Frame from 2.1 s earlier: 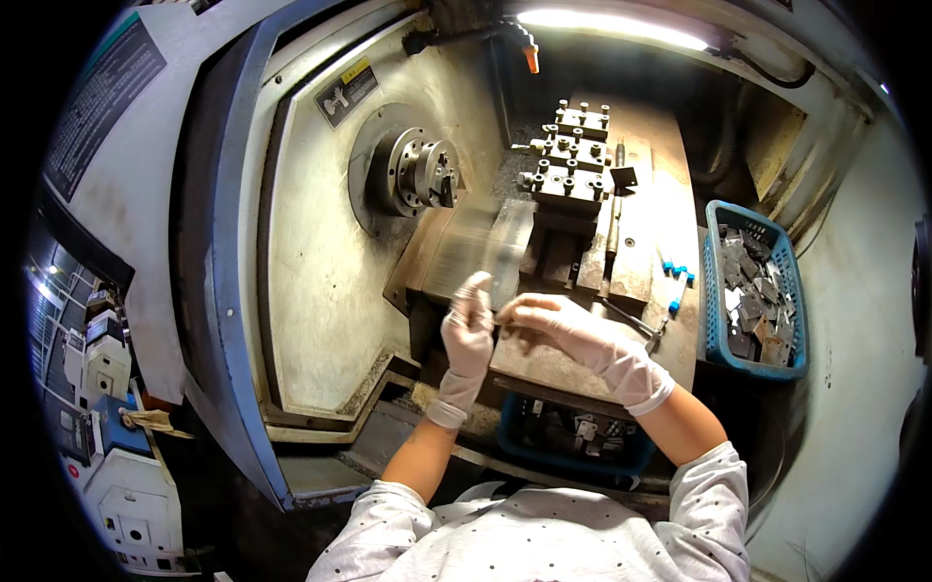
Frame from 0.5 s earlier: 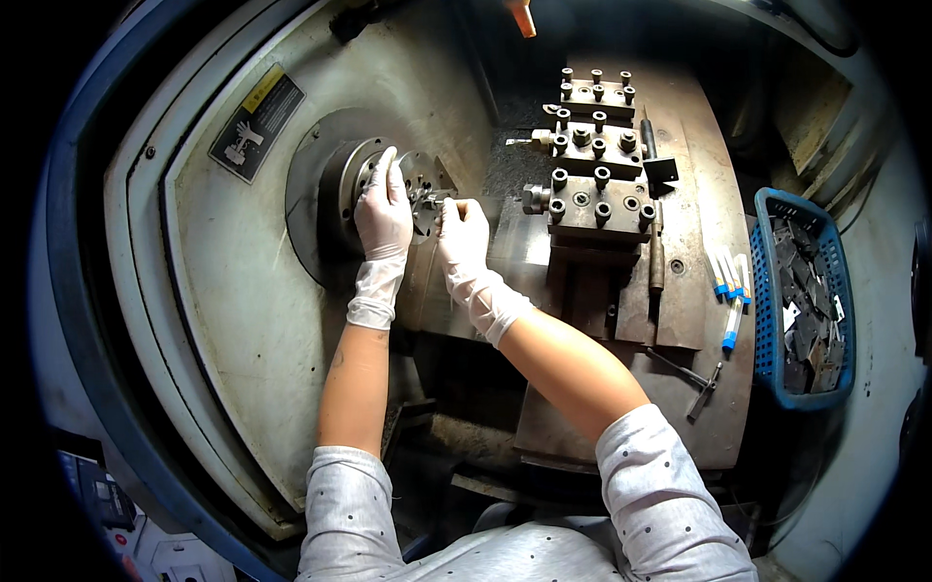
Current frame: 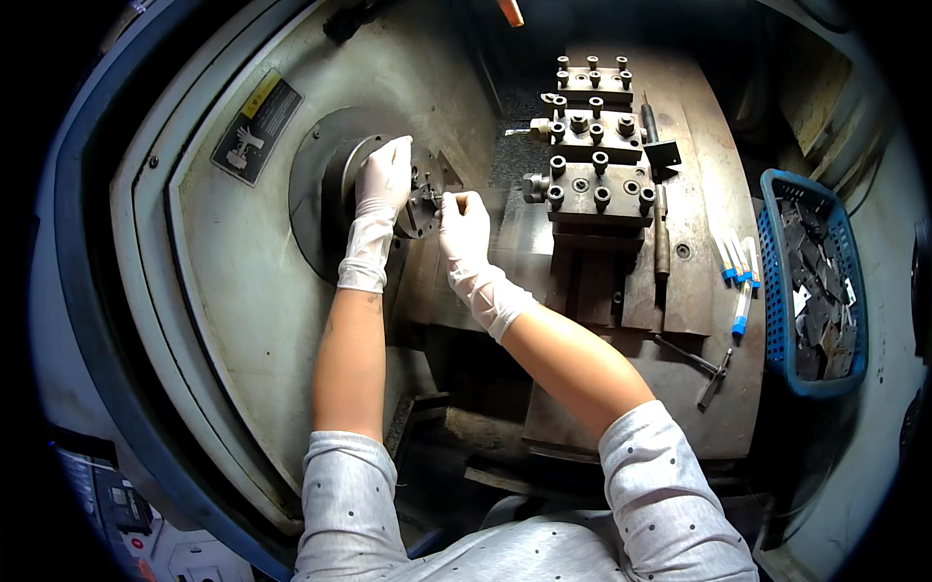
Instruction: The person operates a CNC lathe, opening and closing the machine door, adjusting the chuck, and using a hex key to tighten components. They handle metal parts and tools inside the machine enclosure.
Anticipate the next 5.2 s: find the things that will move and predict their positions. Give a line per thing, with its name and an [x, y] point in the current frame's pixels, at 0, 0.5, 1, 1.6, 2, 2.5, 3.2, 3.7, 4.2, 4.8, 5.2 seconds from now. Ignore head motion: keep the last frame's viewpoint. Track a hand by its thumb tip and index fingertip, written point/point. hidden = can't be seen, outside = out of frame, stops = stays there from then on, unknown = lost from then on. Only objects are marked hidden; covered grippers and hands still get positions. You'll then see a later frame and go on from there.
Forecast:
round steel lathe chuck with fixture: [396, 189] [394, 188] [392, 187] [393, 185] [390, 186] [392, 191] [385, 190] [383, 188] [389, 186] [384, 183] [376, 187]
L-shaped hex key: [438, 196] [437, 196] [434, 199] [435, 194] [434, 190] [444, 211] [440, 214] [444, 216] [445, 209] [453, 206] [463, 200]
left hand: [403, 141]/[407, 139] [398, 137]/[405, 140] [397, 137]/[404, 141] [400, 136]/[407, 140] [397, 135]/[404, 140] [391, 144]/[397, 129] [402, 161]/[401, 142] [404, 157]/[399, 145] [413, 143]/[412, 137] [426, 141]/[427, 150] [411, 150]/[408, 141]
right hand: [443, 195]/[445, 205] [442, 194]/[445, 195] [441, 201]/[445, 203] [439, 194]/[444, 205] [440, 187]/[442, 204] [438, 230]/[433, 218] [422, 244]/[437, 220] [419, 252]/[438, 242] [431, 252]/[446, 241] [455, 246]/[467, 232] [465, 225]/[470, 231]

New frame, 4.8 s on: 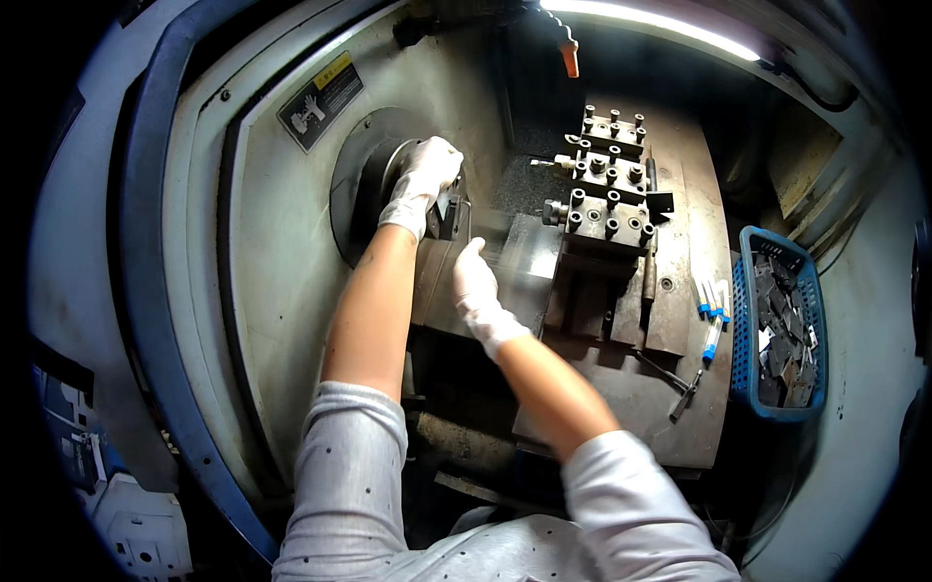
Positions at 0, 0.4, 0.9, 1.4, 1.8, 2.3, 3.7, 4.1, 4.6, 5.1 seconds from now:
L-shaped hex key: [469, 221] [477, 218] [468, 227] [455, 238] [471, 227] hidden [459, 276] [450, 286] [450, 274] [450, 261]
left hand: [460, 157]/[457, 166] [449, 162]/[446, 153] [438, 179]/[437, 162] [425, 176]/[431, 162] [444, 222]/[420, 179] stops
right hand: [465, 258]/[476, 248] [475, 240]/[478, 247] [485, 170]/[490, 169] [445, 282]/[440, 272] [468, 229]/[478, 220] [451, 243]/[448, 235] [467, 239]/[470, 230] [466, 235]/[457, 247] [459, 208]/[458, 230] [453, 225]/[462, 206]

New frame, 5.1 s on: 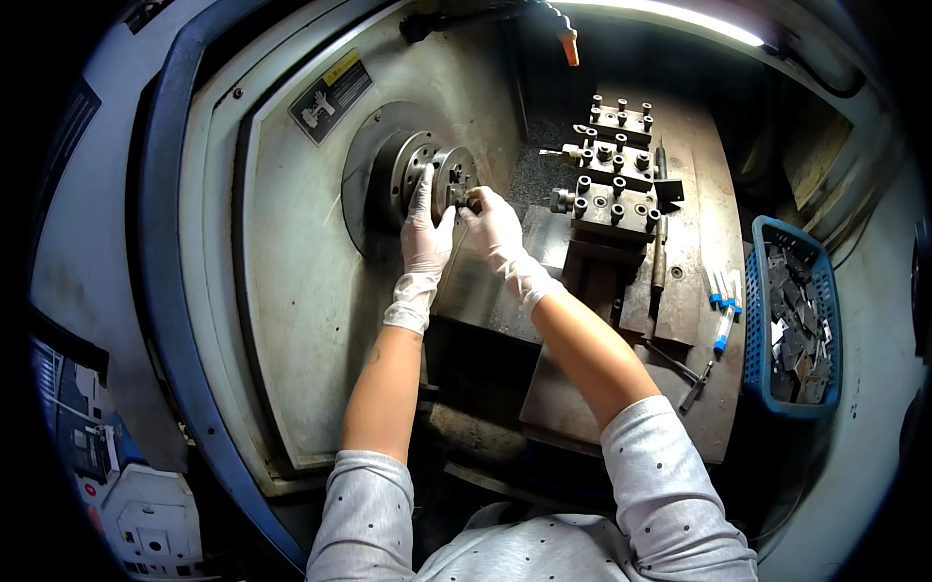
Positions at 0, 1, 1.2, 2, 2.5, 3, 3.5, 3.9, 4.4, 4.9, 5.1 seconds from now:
L-shaped hex key: [459, 250] [469, 230] [468, 235] [454, 266] [479, 264] [456, 257] stops
right hand: [461, 215]/[470, 196] [466, 249]/[471, 231] [466, 243]/[476, 229] [462, 215]/[457, 233] [472, 215]/[490, 209] [463, 223]/[468, 205] [461, 215]/[471, 201] [461, 218]/[470, 202] [461, 219]/[470, 201] [467, 206]/[466, 223] [469, 206]/[472, 212]

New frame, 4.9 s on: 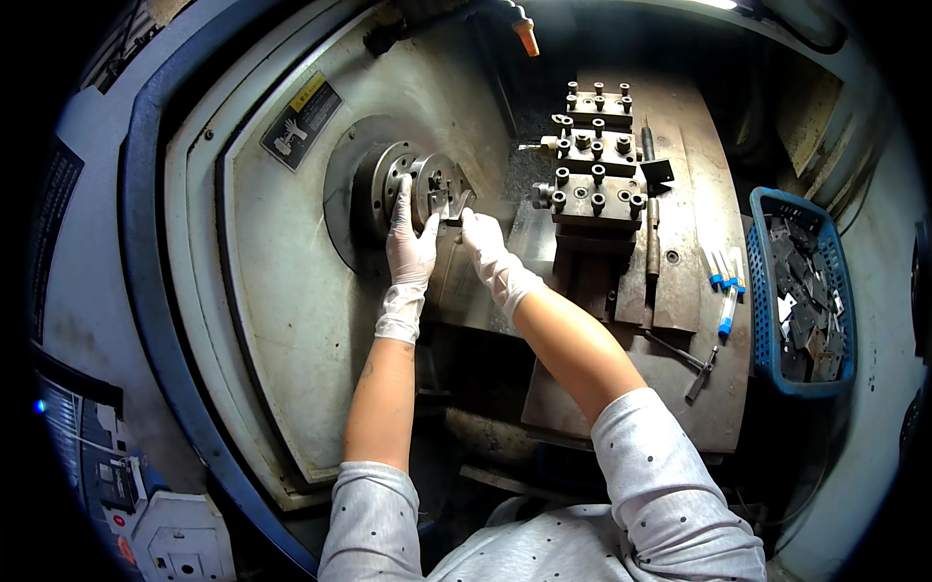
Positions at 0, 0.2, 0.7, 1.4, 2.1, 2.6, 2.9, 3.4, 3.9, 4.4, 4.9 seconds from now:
L-shaped hex key: [451, 258] [454, 256] [452, 264] hidden hidden [453, 259] [448, 264] [453, 315] [464, 352] [492, 389] [492, 407]
small square metal plate with holes: [438, 204] [438, 204] [438, 204] [438, 204] [438, 204] [435, 208] [437, 207] [449, 260] [424, 231] [412, 183] hidden
right hand: [457, 209]/[459, 225] [458, 209]/[463, 214] [455, 226]/[458, 209] [452, 218]/[459, 204] [440, 224]/[455, 208] [430, 210]/[445, 212] [432, 206]/[447, 217] [480, 240]/[477, 275] [491, 282]/[469, 290] [498, 327]/[479, 339] [494, 343]/[475, 355]

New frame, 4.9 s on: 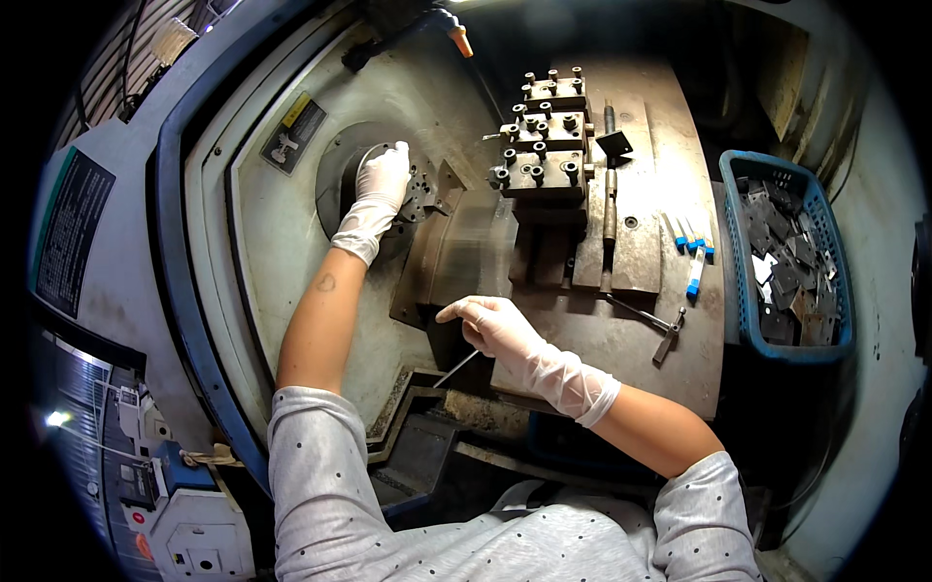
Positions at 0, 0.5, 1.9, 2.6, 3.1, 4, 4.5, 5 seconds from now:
L-shaped hex key: [457, 368] [464, 371] [453, 361] [430, 267] hidden hidden hidden hidden
small square metal plate with holes: hidden hidden hidden [432, 211] hidden hidden [413, 199] [421, 196]
left hand: [404, 169]/[398, 152] [406, 195]/[377, 162] [413, 213]/[414, 176] [428, 215]/[430, 219] [401, 193]/[388, 169] [397, 184]/[396, 147] [415, 206]/[372, 163] [420, 202]/[383, 169]
right hand: [456, 308]/[442, 320] [463, 311]/[448, 323] [454, 292]/[442, 305] [440, 239]/[442, 214] [436, 273]/[439, 253] [443, 291]/[440, 278] [430, 298]/[425, 290] [447, 213]/[460, 192]

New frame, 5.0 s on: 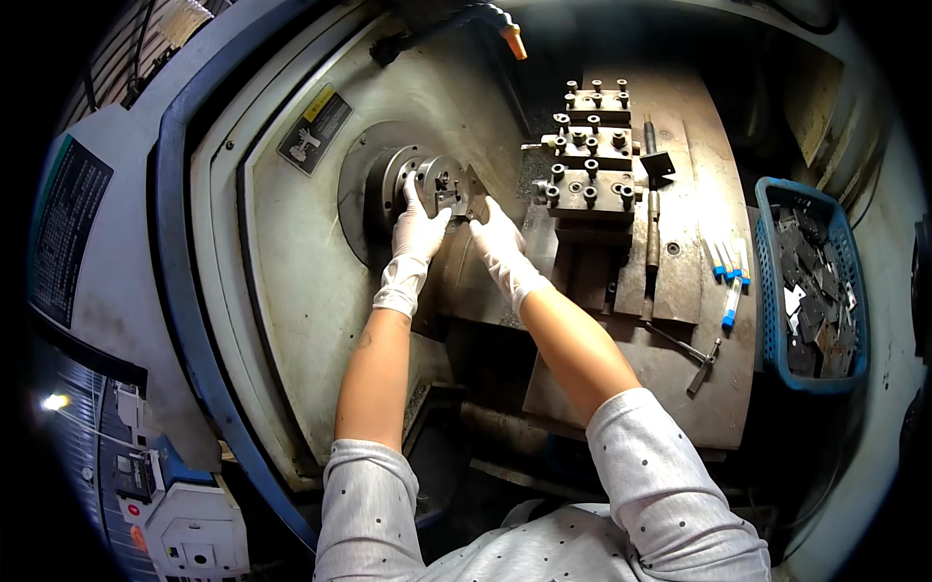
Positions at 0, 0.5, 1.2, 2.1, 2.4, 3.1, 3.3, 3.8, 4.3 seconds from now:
right hand: [474, 223]/[487, 202] [463, 222]/[463, 234] [457, 211]/[468, 199] [458, 220]/[463, 199] [457, 220]/[461, 201] [456, 219]/[463, 201] [457, 217]/[464, 200] [458, 210]/[467, 196] [457, 221]/[461, 203]

